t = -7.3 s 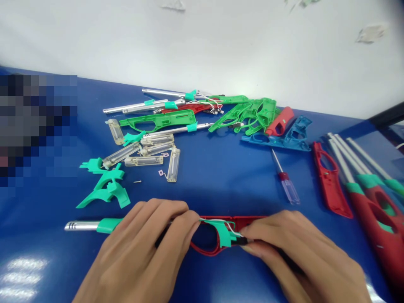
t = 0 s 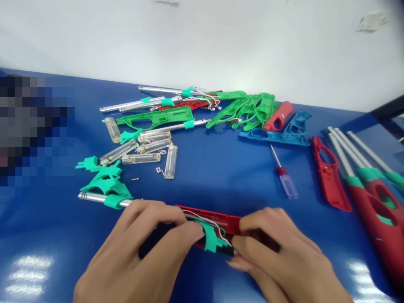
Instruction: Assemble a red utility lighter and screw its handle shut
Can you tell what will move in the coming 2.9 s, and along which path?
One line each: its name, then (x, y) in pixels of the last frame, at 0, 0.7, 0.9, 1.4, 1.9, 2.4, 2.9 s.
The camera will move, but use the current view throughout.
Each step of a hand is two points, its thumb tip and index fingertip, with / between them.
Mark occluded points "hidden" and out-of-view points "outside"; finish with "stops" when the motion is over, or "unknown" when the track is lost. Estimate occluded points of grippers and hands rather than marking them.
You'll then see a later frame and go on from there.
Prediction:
right hand: (235, 248)/(238, 265) (241, 243)/(235, 259) (242, 241)/(236, 258) (242, 236)/(236, 258) (234, 246)/(236, 261) (234, 246)/(240, 267) (237, 237)/(242, 266)

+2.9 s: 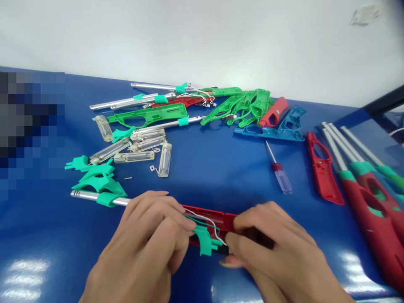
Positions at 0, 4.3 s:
left hand: (166, 219)/(175, 261) (156, 224)/(178, 240)
right hand: (232, 233)/(237, 262) (242, 224)/(222, 232)

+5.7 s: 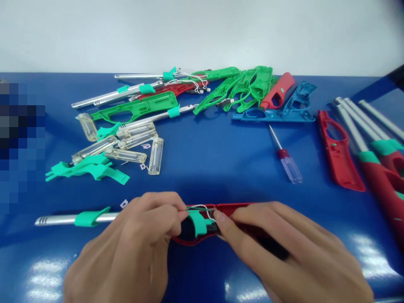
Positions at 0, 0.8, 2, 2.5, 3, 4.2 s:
partly assembled red utility lighter: (197, 221) (196, 221) (200, 219) (198, 220) (199, 220) (205, 227)
left hand: (157, 215)/(172, 226) (158, 223)/(184, 207) unknown
right hand: (243, 215)/(220, 229) (241, 210)/(220, 219) (250, 227)/(216, 229) (225, 217)/(218, 230) (221, 211)/(228, 230) (231, 233)/(222, 216)

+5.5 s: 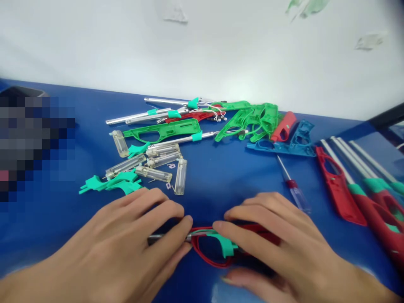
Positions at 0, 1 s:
partly assembled red utility lighter: (211, 241) (207, 231)
left hand: (171, 243)/(193, 233) (181, 215)/(190, 224)
right hand: (222, 265)/(217, 233) (229, 245)/(214, 228)

